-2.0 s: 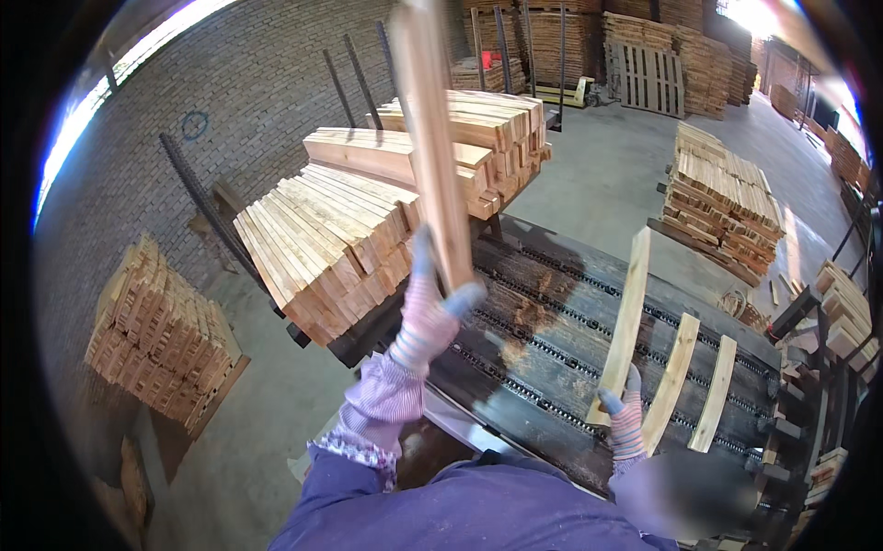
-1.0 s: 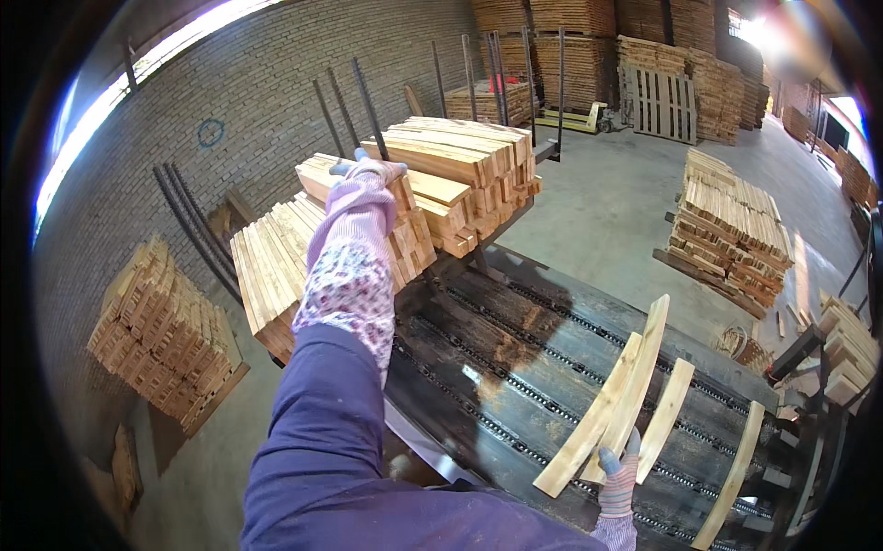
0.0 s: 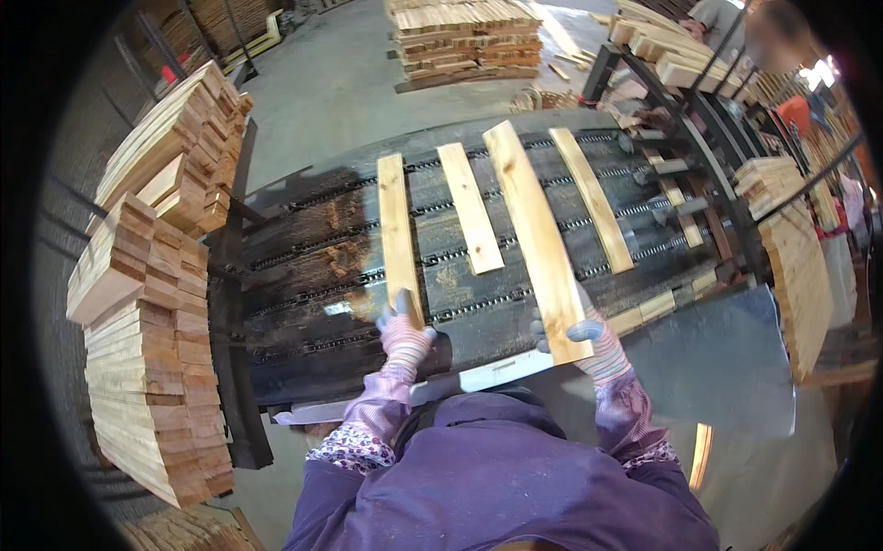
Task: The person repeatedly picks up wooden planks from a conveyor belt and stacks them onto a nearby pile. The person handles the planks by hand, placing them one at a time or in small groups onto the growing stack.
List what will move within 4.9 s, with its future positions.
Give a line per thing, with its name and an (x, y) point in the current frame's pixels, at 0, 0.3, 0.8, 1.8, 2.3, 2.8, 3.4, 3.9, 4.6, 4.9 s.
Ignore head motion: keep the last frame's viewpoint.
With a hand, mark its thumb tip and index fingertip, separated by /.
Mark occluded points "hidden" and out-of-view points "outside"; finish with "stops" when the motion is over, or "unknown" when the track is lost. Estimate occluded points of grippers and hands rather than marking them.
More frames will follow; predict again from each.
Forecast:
long knotty wooden plank: (538, 241) (569, 287) (601, 450) hidden hidden hidden hidden hidden hidden hidden
pale wooden plank: (399, 238) (414, 167) (414, 189) (417, 270) (433, 221) (512, 223) (518, 200) (542, 200) (487, 210) (485, 218)
knotty wooden plank: (593, 197) (593, 197) (593, 197) (537, 232) (526, 224) (600, 192) (606, 193) (622, 179) (615, 204) (637, 192)
short wooden plank: hidden hidden hidden (620, 198) (620, 198) (620, 198) (609, 187) (603, 195) (523, 219) (549, 215)
long wooden plank: hidden hidden hidden (659, 208) (659, 208) (659, 208) (659, 208) (659, 208) (588, 198) (625, 210)
left hand: (435, 329)/(407, 291) (454, 258)/(429, 230) (519, 237)/(500, 214) (363, 356)/(397, 312) (411, 301)/(438, 270) (490, 279)/(501, 267) (533, 278)/(507, 252) (588, 289)/(551, 252) (522, 297)/(487, 254) (499, 277)/(486, 251)
right hand: (574, 333)/(555, 282) (577, 396)/(580, 349) (608, 504)/(621, 467) (520, 289)/(535, 255) (548, 267)/(518, 249) (577, 261)/(587, 227) (576, 244)/(560, 222) (564, 257)/(558, 229) (567, 299)/(577, 246) (622, 262)/(586, 248)

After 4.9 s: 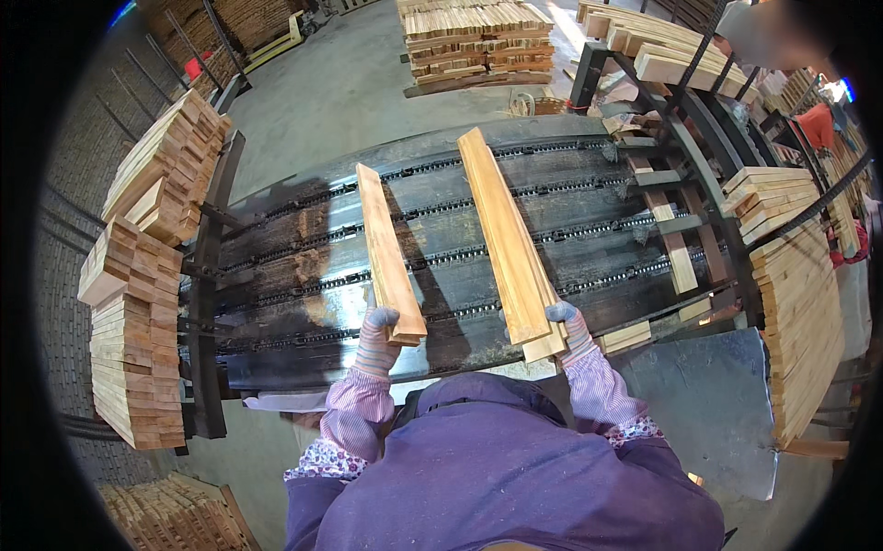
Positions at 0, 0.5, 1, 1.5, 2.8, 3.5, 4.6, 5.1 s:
pale wooden plank: (388, 252) (459, 253) (431, 243) (432, 252) (91, 311) (91, 311) hidden hidden
knotty wooden plank: (504, 237) (479, 253) (494, 255) (527, 240) (442, 197) (129, 95) hidden hidden
short wooden plank: (393, 266) (459, 268) (434, 265) (438, 272) hidden hidden hidden hidden
long wooden plank: (520, 255) (475, 249) (509, 253) (534, 245) hidden hidden hidden hidden
pale wooden plank: hidden hidden (606, 219) (606, 219) (606, 219) (606, 219) (606, 219) (313, 253)
left hand: (395, 316)/(398, 284) (454, 304)/(453, 274) (444, 299)/(436, 290) (457, 331)/(422, 301) (133, 229)/(109, 227) (197, 144)/(162, 142) (350, 288)/(356, 271) (343, 308)/(369, 294)
right hand: (546, 312)/(515, 287) (480, 331)/(490, 272) (512, 317)/(503, 269) (550, 303)/(520, 291) (478, 278)/(456, 250) (180, 128)/(186, 69) (407, 246)/(423, 209) (371, 302)/(381, 272)

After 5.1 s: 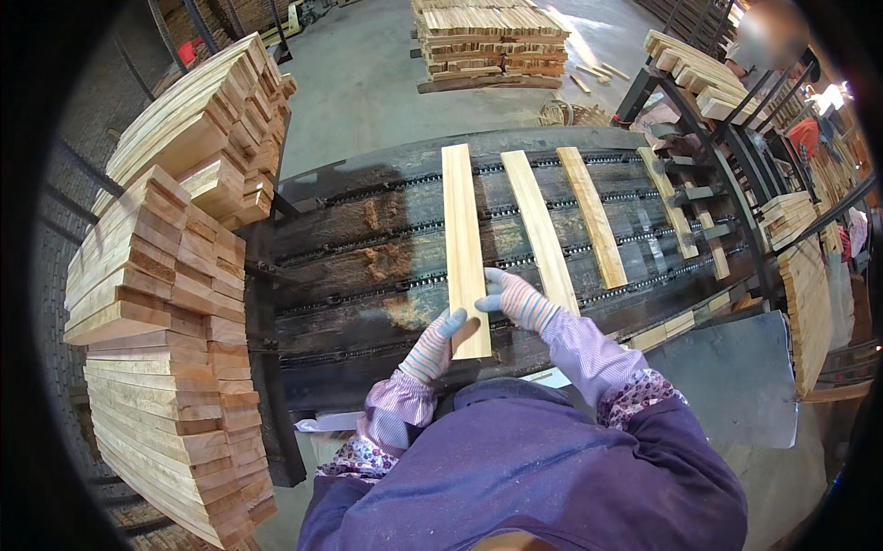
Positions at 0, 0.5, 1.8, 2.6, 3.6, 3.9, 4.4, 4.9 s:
pale wooden plank: (465, 251) (449, 245) (492, 262) (565, 250) (597, 247) (577, 230) (512, 190) hidden
pale wooden plank: (541, 231) (529, 244) (542, 268) (623, 250) (625, 250) (598, 230) (554, 201) hidden
tan wooden plank: (593, 216) (593, 216) (534, 267) (617, 256) (620, 253) (596, 228) (542, 180) hidden
knotty wooden plank: hidden hidden (677, 225) (650, 224) (627, 256) (602, 225) (562, 175) hidden
left hand: (462, 311)/(470, 295) (461, 327)/(453, 299) (519, 334)/(500, 304) (581, 327)/(564, 311) (605, 333)/(563, 306) (574, 351)/(556, 338) (483, 392)/(471, 378) (418, 416)/(412, 403)
right hand: (477, 302)/(475, 272) (523, 286)/(518, 262) (522, 336)/(509, 301) (643, 300)/(655, 275) (607, 304)/(610, 260) (588, 314)/(595, 265) (596, 347)/(589, 215) (102, 420)/(62, 323)

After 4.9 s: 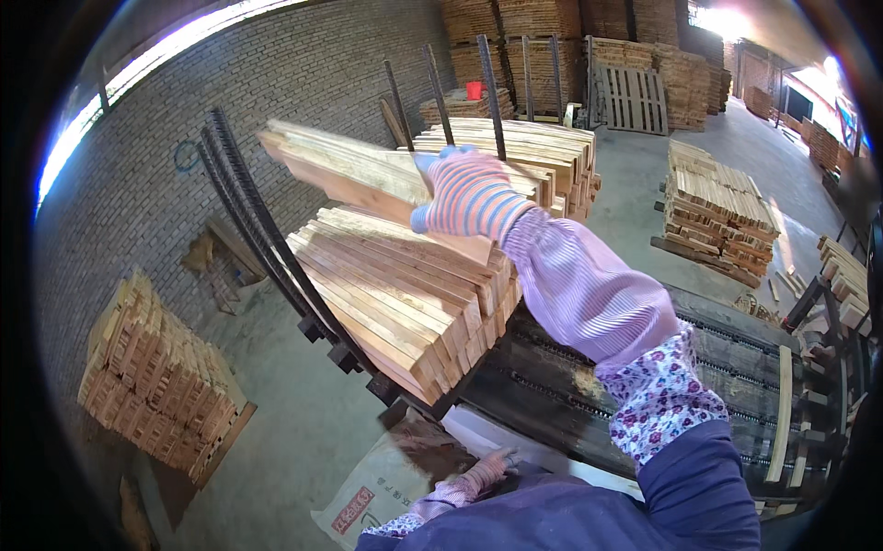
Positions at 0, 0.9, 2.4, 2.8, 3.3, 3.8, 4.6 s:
pale wooden plank: (366, 172) (390, 236) hidden hidden hidden hidden hidden
pale wooden plank: (368, 167) (395, 224) hidden hidden hidden hidden hidden
tan wooden plank: (371, 161) (400, 216) hidden hidden hidden hidden hidden
knotty wooden plank: (373, 156) (406, 210) hidden hidden hidden hidden hidden
tan wooden plank: hidden (745, 381) (789, 394) (810, 401) (821, 399) (824, 401) (857, 365)
pale wooden plank: hidden (783, 413) (783, 413) (783, 413) (783, 413) (779, 412) (799, 374)
left hand: (519, 457)/(518, 450) (523, 442)/(526, 427) unknown
right hand: (421, 221)/(437, 166) (529, 166)/(556, 148) (728, 456)/(723, 445) (760, 464)/(756, 451) (734, 482)/(730, 467) (761, 465)/(752, 452) (787, 434)/(783, 415)

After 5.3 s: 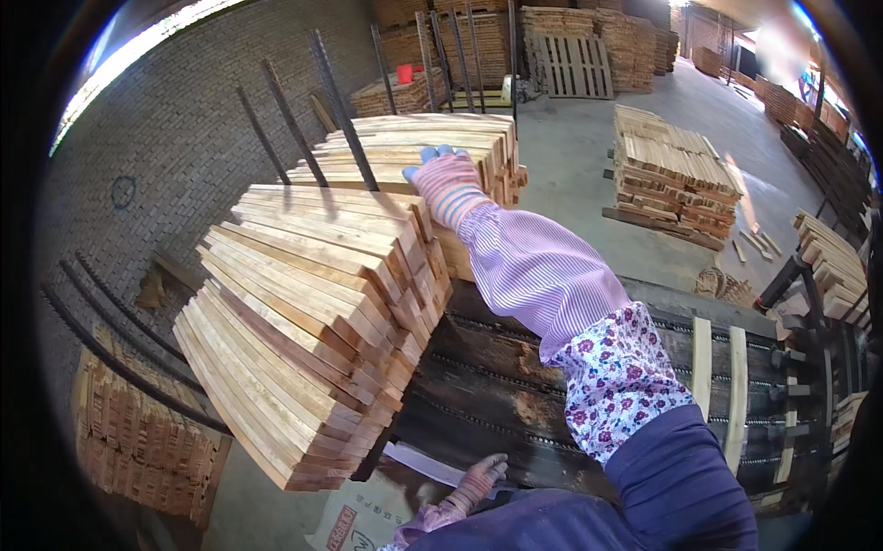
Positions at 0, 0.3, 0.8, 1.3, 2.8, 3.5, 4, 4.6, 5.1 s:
pale wooden plank: (701, 365) (701, 365) (674, 404) (675, 433) (693, 434) (738, 440) (741, 427) (725, 431) (708, 447)
knotty wooden plank: (735, 399) (735, 399) (735, 399) (715, 411) (725, 436) (749, 442) (745, 428) (731, 432) (707, 446)
long yellowish wooden plank: hidden hidden (789, 421) (789, 421) (789, 421) (763, 415) (783, 427) (765, 437) (732, 451)
left hand: (504, 464)/(506, 457) (513, 458)/(517, 449) (584, 472)/(586, 466) (629, 484)/(629, 483) (653, 486)/(646, 472) (693, 500)/(687, 496) (699, 489)/(694, 475) (698, 490)/(689, 472) (665, 495)/(663, 493)
right hand: (408, 181)/(426, 155) (599, 236)/(607, 196) (620, 482)/(653, 455) (669, 484)/(700, 459) (674, 511)/(674, 492) (712, 495)/(735, 467) (730, 504)/(723, 479) (681, 522)/(690, 494) (690, 485)/(659, 466)

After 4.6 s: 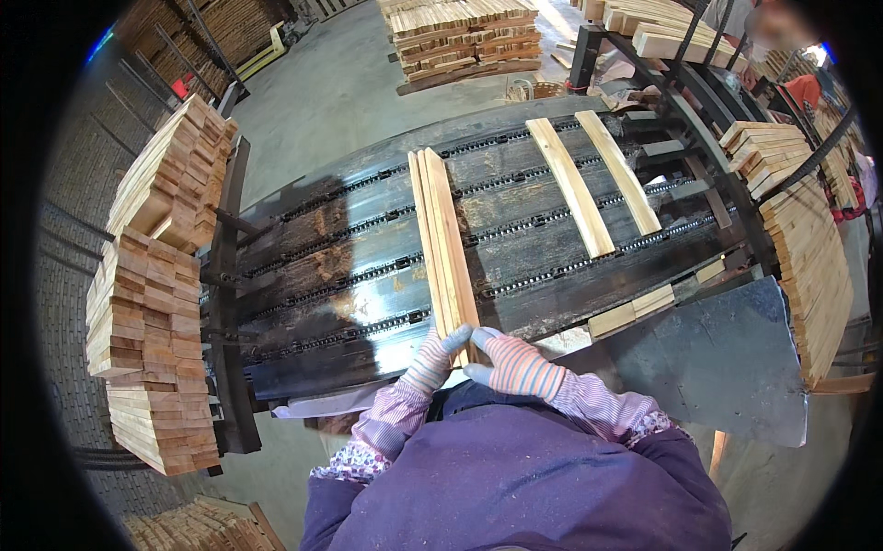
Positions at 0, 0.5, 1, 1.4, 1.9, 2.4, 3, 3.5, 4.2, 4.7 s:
pale wooden plank: (435, 258) (414, 283) (399, 255) (237, 193) (74, 228) (115, 229) hidden hidden hidden hidden
knotty wooden plank: (443, 256) (413, 282) (393, 259) (238, 203) (76, 237) (117, 234) hidden hidden hidden hidden
long yellowish wooden plank: (453, 252) (384, 288) (313, 291) (226, 286) (224, 308) (237, 282) (370, 245) (339, 218) (333, 241) (345, 259)
short tan wooden plank: (571, 186) (571, 186) (571, 186) (571, 186) (571, 186) (571, 186) (361, 244) (317, 261) (346, 259) (361, 286)
pale wooden plank: (620, 171) (620, 171) (620, 171) (620, 171) (620, 171) (620, 171) (620, 171) (320, 221) (311, 276) (272, 313)
left hand: (462, 328)/(462, 308) (396, 349)/(434, 341) (358, 344)/(364, 329) (286, 347)/(293, 333) (279, 351)/(291, 342) (296, 348)/(294, 339) (366, 316)/(347, 292) (317, 314)/(324, 285) (330, 345)/(347, 300) (361, 340)/(372, 327)
right hand: (468, 368)/(469, 332) (424, 329)/(408, 317) (406, 304)/(402, 285) (269, 269)/(274, 233) (104, 228)/(92, 202) (126, 229)/(119, 209) (401, 320)/(419, 277) (377, 296)/(389, 245) (383, 328)/(386, 283) (387, 331)/(397, 286)

